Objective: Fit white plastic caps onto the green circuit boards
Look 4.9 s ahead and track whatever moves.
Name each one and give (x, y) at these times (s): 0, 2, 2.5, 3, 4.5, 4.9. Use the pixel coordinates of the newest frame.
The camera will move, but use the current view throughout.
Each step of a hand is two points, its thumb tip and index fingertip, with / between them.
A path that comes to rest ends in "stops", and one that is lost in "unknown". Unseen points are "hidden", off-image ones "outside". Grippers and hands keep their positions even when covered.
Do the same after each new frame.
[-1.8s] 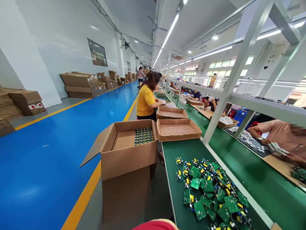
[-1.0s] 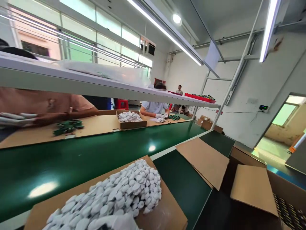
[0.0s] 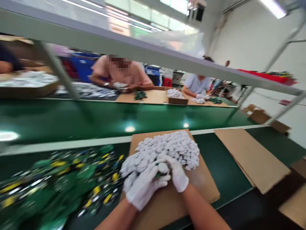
green circuit board: (162, 172) hidden hidden (116, 183) hidden hidden

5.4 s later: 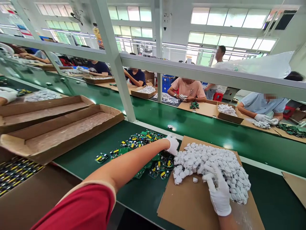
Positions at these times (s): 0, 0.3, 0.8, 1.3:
green circuit board: hidden hidden (190, 151) (177, 155)
left hand: (177, 154)/(176, 152) (174, 151)/(174, 149) (190, 151)/(195, 148) (174, 152)/(184, 149)
right hand: (209, 176)/(211, 163) (211, 176)/(212, 164) (197, 180)/(194, 175) (183, 185)/(180, 179)

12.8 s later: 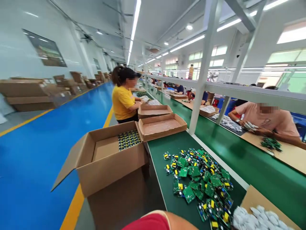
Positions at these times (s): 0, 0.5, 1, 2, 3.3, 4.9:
green circuit board: hidden hidden outside outside outside (264, 173)
left hand: outside (254, 218)/outside outside outside outside (236, 191)/(238, 184)

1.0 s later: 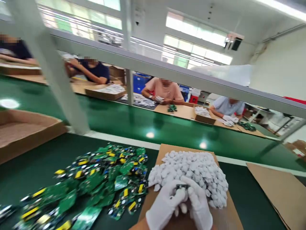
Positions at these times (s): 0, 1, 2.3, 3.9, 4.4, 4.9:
green circuit board: (182, 187) (195, 186) (193, 184) (138, 142) stops
green circuit board: hidden hidden hidden hidden (184, 184) (183, 198)
left hand: (190, 190)/(191, 190) (194, 191)/(192, 189) (189, 186)/(191, 184) (147, 162)/(149, 154) (191, 183)/(187, 177) (186, 200)/(192, 180)

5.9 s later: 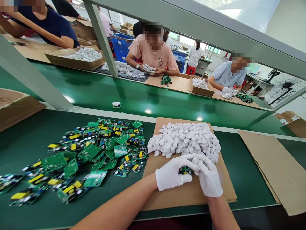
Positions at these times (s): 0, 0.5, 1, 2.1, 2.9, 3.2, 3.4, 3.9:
green circuit board: (186, 170) (183, 164) (185, 163) (184, 156) (187, 164) (188, 163) (186, 161) (181, 151)
left hand: (189, 178)/(198, 172) (190, 172)/(194, 164) (186, 166)/(194, 160) (185, 160)/(185, 140) (187, 169)/(192, 155) (189, 169)/(192, 153) (191, 167)/(189, 144) (185, 155)/(186, 144)
right hand: (200, 161)/(198, 156) (197, 157)/(198, 148) (205, 150)/(199, 147) (203, 144)/(198, 143) (208, 184)/(213, 168) (211, 182)/(215, 169) (219, 173)/(217, 165) (192, 151)/(191, 149)

